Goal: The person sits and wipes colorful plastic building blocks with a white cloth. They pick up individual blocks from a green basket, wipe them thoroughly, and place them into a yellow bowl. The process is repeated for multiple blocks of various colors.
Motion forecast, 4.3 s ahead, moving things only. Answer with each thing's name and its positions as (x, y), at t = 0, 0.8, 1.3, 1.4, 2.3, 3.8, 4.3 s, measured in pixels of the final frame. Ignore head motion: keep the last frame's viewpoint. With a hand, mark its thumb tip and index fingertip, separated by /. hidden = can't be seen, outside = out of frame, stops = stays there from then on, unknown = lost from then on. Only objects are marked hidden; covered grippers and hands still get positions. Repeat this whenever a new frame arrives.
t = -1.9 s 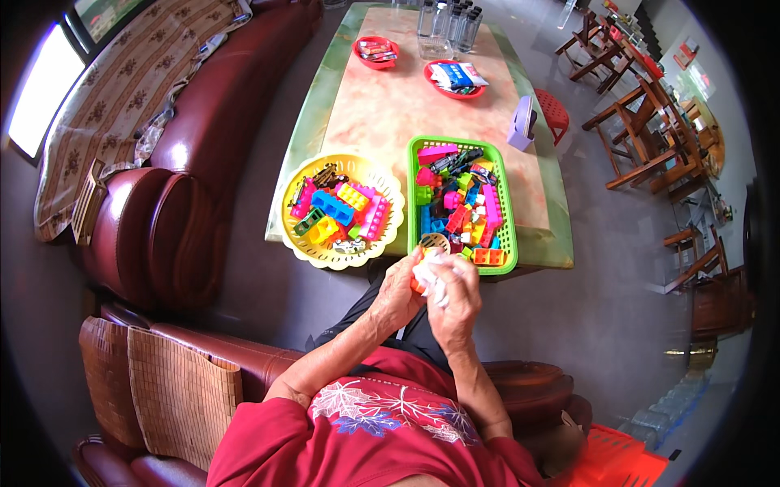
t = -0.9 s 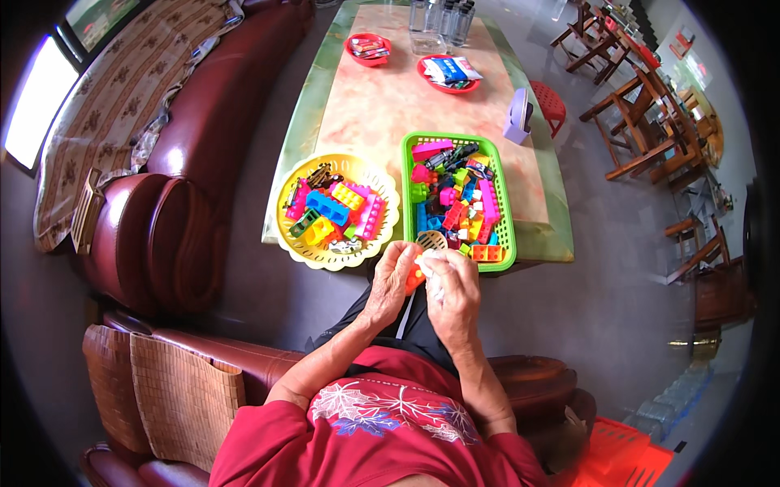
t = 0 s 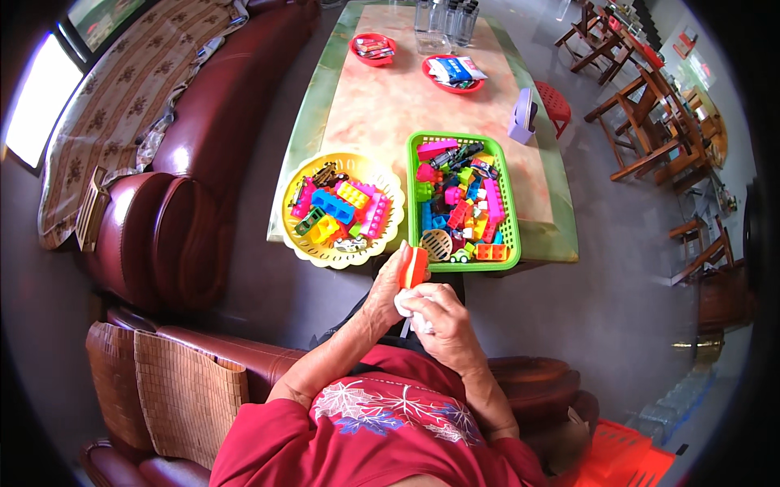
white cloth: (412, 308) (441, 282) (462, 276) (456, 280) (448, 283) (434, 293) (443, 296)
left hand: (400, 243)/(418, 253) (423, 254)/(428, 259) (416, 248)/(430, 253) (411, 246)/(427, 251) (405, 245)/(421, 249) (413, 253)/(419, 253) (429, 265)/(430, 261)
right hand: (419, 306)/(413, 291) (436, 277)/(443, 265) (464, 271)/(466, 258) (457, 276)/(459, 263) (443, 285)/(452, 271) (428, 293)/(429, 274) (431, 293)/(437, 279)

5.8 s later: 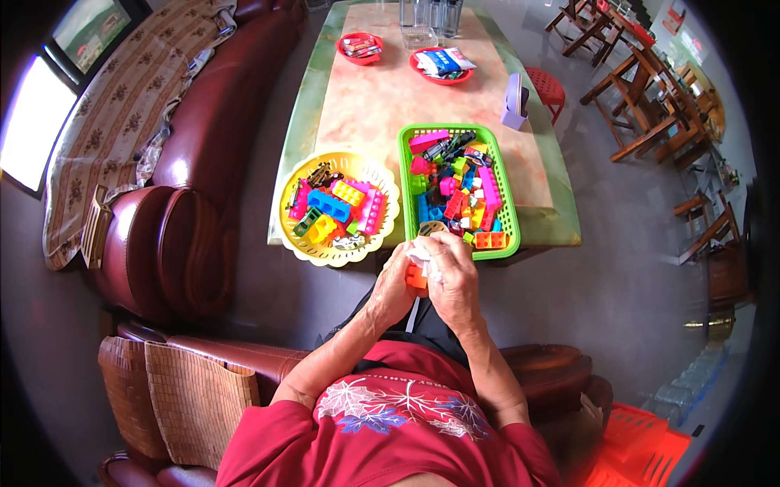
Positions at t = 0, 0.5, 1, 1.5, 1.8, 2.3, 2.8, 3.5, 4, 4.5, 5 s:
white cloth: (425, 258) (417, 314) (419, 307) (429, 301) (440, 295) (466, 298) (475, 264) (458, 236) (451, 243) (435, 251) (447, 254)
orange building block: (417, 276) (407, 253) (399, 245) (346, 167) (348, 170) stops
long pink building block: (490, 187) (490, 187) (490, 187) (490, 187) (490, 187) (485, 184) (457, 207) (439, 262) (430, 272) (428, 244) (432, 257)
left hand: (410, 245)/(423, 244) (400, 237)/(410, 233) (390, 228)/(394, 220) (351, 176)/(348, 155) (397, 175)/(394, 158) (490, 200)/(470, 183) (450, 205)/(455, 197) (437, 238)/(442, 231) (427, 244)/(438, 249) (416, 236)/(426, 234) (425, 239)/(431, 238)
right hand: (432, 264)/(425, 242) (426, 312)/(413, 294) (422, 310)/(411, 293) (432, 306)/(427, 288) (442, 300)/(441, 281) (468, 297)/(468, 279) (475, 268)/(476, 247) (456, 242)/(455, 223) (441, 252)/(441, 240) (432, 263)/(431, 251) (445, 256)/(450, 239)

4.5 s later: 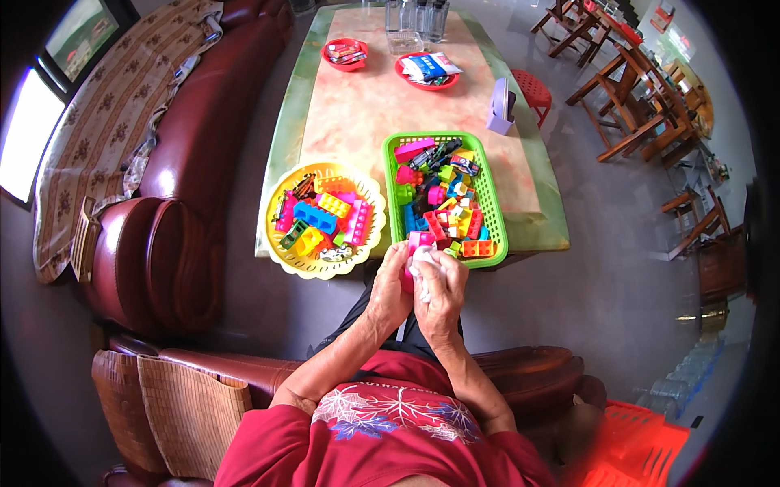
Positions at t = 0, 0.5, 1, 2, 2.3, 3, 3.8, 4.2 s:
white cloth: (423, 262) (435, 265) (431, 281) (424, 281) (427, 258) (450, 262) (445, 287) (422, 274)
left hand: (404, 247)/(413, 245) (412, 250)/(418, 249) (406, 251)/(408, 245) (406, 252)/(420, 250) (403, 249)/(418, 245) (433, 279)/(427, 250) (426, 271)/(413, 246) (420, 274)/(408, 245)
right hand: (419, 275)/(419, 263) (432, 266)/(437, 251) (422, 295)/(420, 279) (425, 285)/(428, 272) (430, 263)/(430, 249) (445, 263)/(449, 244) (440, 283)/(443, 268) (419, 284)/(421, 273)

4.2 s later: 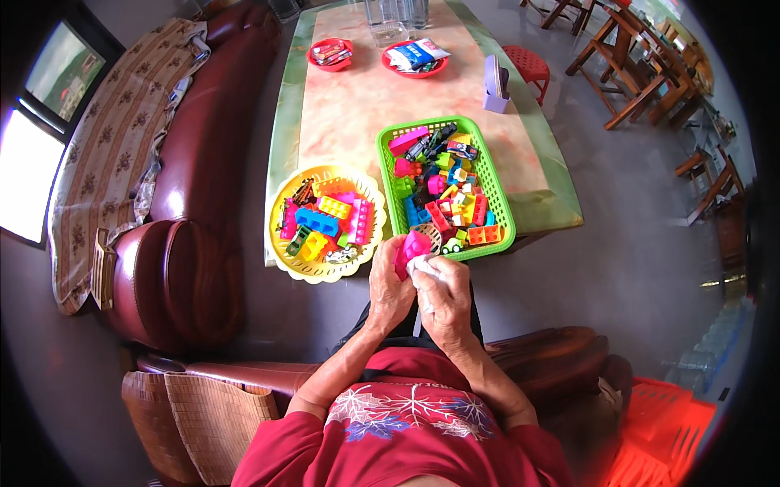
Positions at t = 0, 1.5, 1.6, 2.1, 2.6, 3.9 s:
white cloth: (423, 269) (416, 308) (435, 275) (439, 267) (421, 273) (424, 299)
long pink building block: (412, 253) (394, 256) (401, 264) (413, 271) (411, 268) (403, 260)
left hand: (424, 268)/(408, 240) (377, 241)/(398, 240) (384, 245)/(408, 244) (410, 260)/(417, 253) (398, 254)/(409, 247) (399, 254)/(400, 237)
right hand: (421, 280)/(421, 268) (419, 312)/(414, 301) (430, 286)/(429, 269) (431, 266)/(435, 251) (424, 275)/(425, 265) (418, 292)/(417, 284)

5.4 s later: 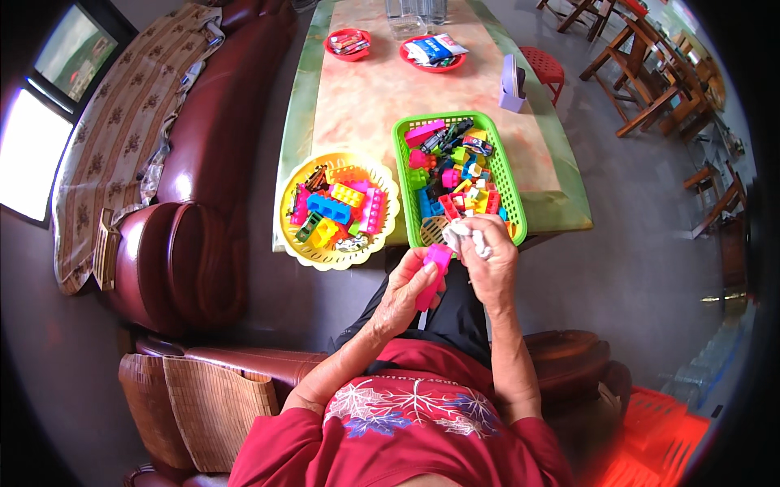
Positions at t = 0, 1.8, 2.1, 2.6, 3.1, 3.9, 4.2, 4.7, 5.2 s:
white cloth: (466, 237) (412, 272) (431, 276) (421, 270) (418, 304) (438, 304) (456, 301) (477, 299) (477, 260)
long pink building block: (433, 275) (406, 255) (415, 261) (412, 258) (317, 228) (317, 224) (312, 232) stops
orange building block: (508, 228) (508, 228) (508, 228) (508, 228) (508, 228) (508, 228) (508, 228) (501, 232) (461, 222)
left hand: (430, 260)/(436, 251) (392, 240)/(411, 233) (404, 251)/(417, 246) (400, 254)/(409, 243) (325, 229)/(309, 221) (306, 223)/(305, 211) (337, 214)/(337, 188) (491, 230)/(491, 222) (444, 214)/(458, 209)
right hand: (464, 237)/(465, 223) (420, 282)/(413, 269) (437, 280)/(433, 263) (428, 277)/(422, 263) (421, 307)/(415, 293) (435, 304)/(439, 291) (457, 302)/(460, 289) (481, 299)/(481, 288) (477, 260)/(483, 247)

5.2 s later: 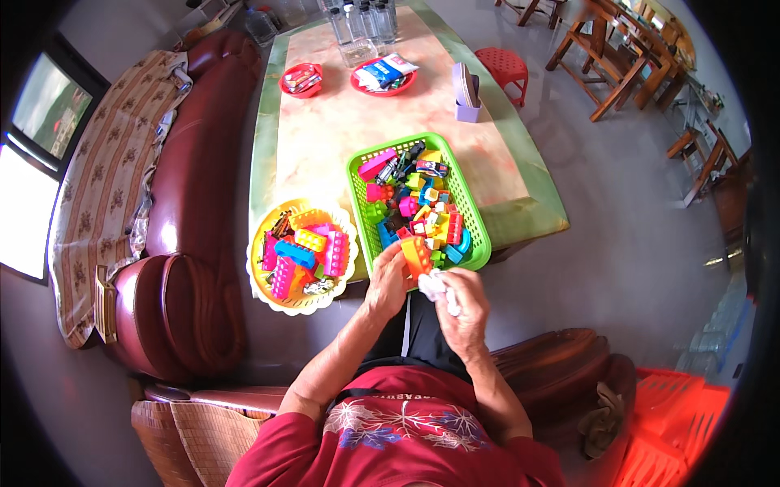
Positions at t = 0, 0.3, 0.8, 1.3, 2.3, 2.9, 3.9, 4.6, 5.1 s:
white cloth: (438, 290) (405, 284) (374, 307) (397, 275) (429, 316) (380, 304) (418, 298) (397, 301) (419, 314)
orange building block: (416, 256) (392, 272) (373, 279) (386, 305) (376, 305) (373, 311) (367, 310) (357, 305) (363, 312)
left hand: (403, 246)/(419, 238) (371, 258)/(402, 256) (353, 271)/(383, 268) (376, 288)/(393, 277) (357, 287)/(389, 284) (365, 292)/(384, 288) (380, 307)/(383, 295) (382, 304)/(377, 297) (350, 289)/(377, 297)
right hand: (439, 290)/(442, 277) (405, 277)/(407, 266) (370, 315)/(363, 307) (393, 271)/(395, 259) (439, 300)/(429, 284) (387, 324)/(381, 308) (418, 304)/(414, 272) (383, 342)/(373, 307) (417, 307)/(424, 282)

